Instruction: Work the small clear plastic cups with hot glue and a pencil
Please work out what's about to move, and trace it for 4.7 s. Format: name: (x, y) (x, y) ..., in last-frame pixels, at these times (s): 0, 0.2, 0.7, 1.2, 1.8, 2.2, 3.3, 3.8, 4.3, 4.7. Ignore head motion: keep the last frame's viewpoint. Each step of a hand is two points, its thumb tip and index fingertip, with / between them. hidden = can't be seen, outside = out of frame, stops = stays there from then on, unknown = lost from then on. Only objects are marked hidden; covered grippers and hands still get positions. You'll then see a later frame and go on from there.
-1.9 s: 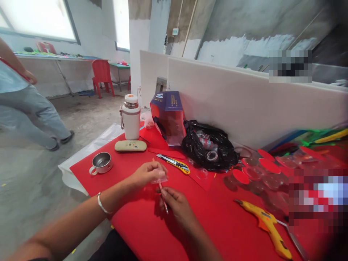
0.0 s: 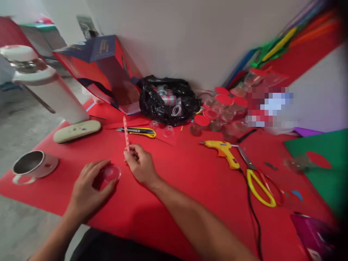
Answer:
pink patterned pencil: (127, 139) (132, 134) (134, 141) (139, 142) (142, 145) (135, 153) (142, 150) (144, 151) (135, 144) (132, 142)
small clear plastic cup: (109, 175) (115, 170) (114, 173) (111, 171) (113, 170) (110, 167) (112, 170) stops
left hand: (117, 174)/(114, 162) (119, 172)/(114, 161) (117, 174)/(114, 163) (114, 173)/(112, 165) (114, 173)/(112, 164) (108, 177)/(111, 167) (112, 183)/(113, 166) (111, 185)/(112, 167) (109, 188)/(112, 171) (109, 188)/(113, 173)
right hand: (128, 152)/(128, 151) (130, 150)/(130, 148) (131, 151)/(131, 155) (134, 148)/(136, 155) (134, 151)/(134, 149) (136, 153)/(128, 149) (133, 147)/(137, 151) (135, 147)/(134, 151) (120, 145)/(126, 153) (118, 142)/(120, 149)

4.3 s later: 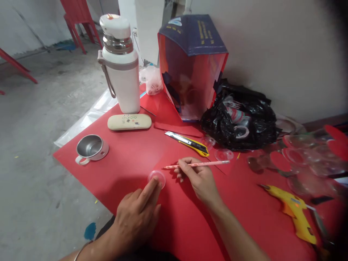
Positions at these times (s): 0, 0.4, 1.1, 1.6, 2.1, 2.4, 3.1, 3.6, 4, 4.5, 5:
pink patterned pencil: (196, 165) (189, 159) (186, 160) (186, 160) (185, 160) (184, 159) (180, 154) (155, 154) (166, 142) (152, 156) (152, 156)
right hand: (179, 160)/(177, 167) (173, 153)/(170, 159) (170, 156)/(168, 165) (170, 155)/(168, 164) (170, 156)/(167, 165) (170, 155)/(167, 166) (165, 154)/(166, 166) (141, 164)/(147, 175) (150, 147)/(155, 160) (139, 164)/(148, 174) (141, 165)/(149, 174)

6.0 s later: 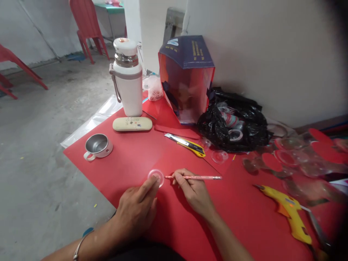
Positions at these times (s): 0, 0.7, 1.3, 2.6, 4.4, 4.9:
pink patterned pencil: (193, 178) (168, 215) (230, 198) (229, 186) (226, 186) (225, 187)
left hand: (151, 195)/(159, 181) (140, 193)/(156, 174) (149, 187)/(159, 178) outside unknown
right hand: (177, 173)/(174, 184) (153, 197)/(148, 200) (212, 180)/(201, 178) (216, 175)/(205, 173) (212, 174)/(201, 174) (211, 174)/(200, 173)

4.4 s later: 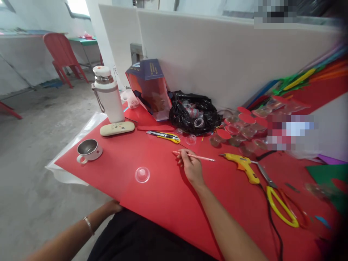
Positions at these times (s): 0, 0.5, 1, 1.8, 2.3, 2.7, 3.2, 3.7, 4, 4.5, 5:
pink patterned pencil: (194, 156) (193, 157) (193, 158) (169, 182) (172, 181) stops
small clear plastic cup: (142, 174) (142, 174) (142, 174) (142, 174) (142, 174) (143, 176) (140, 182) stops
right hand: (182, 149)/(178, 154) (181, 150)/(177, 154) (180, 150)/(175, 152) (164, 174)/(158, 167) (166, 174)/(161, 168) stops

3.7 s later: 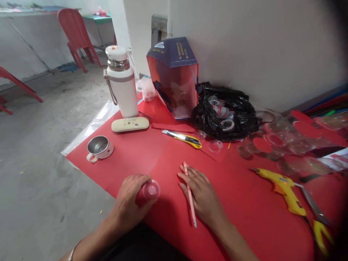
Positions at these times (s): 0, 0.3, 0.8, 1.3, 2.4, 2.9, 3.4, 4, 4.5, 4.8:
pink patterned pencil: (190, 194) (190, 194) (190, 194) (190, 195) (160, 163) (153, 164) (164, 163) (185, 186) (188, 201) (179, 219)
left hand: (152, 192)/(150, 180) (152, 192)/(150, 182) (152, 193)/(152, 183) (149, 193)/(155, 186) (142, 203)/(151, 198) (144, 203)/(151, 198) (143, 203)/(151, 196) (141, 205)/(153, 195) (140, 203)/(154, 196) (139, 203)/(154, 197)
right hand: (182, 184)/(178, 175) (182, 184)/(178, 175) (182, 185)/(177, 176) (182, 185)/(177, 176) (148, 165)/(151, 178) (142, 167)/(148, 180) (152, 164)/(156, 178) (171, 184)/(169, 197) (173, 196)/(168, 207) (163, 212)/(157, 219)

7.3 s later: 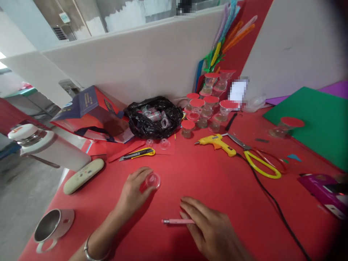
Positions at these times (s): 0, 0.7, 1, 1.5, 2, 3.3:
pink patterned pencil: (182, 221) (149, 184) (151, 179) (149, 188) (148, 186) (153, 196)
small clear plastic cup: (153, 181) (148, 178) (149, 175) (147, 176) stops
left hand: (151, 183)/(153, 173) (134, 186)/(139, 166) (133, 184)/(140, 167) (132, 183)/(141, 167) (130, 179)/(139, 178) (140, 189)/(147, 183)
right hand: (192, 214)/(180, 205) (150, 180)/(148, 170) (151, 182)/(150, 168) (154, 179)/(147, 173) (151, 179)/(147, 173) (155, 180)/(148, 176)

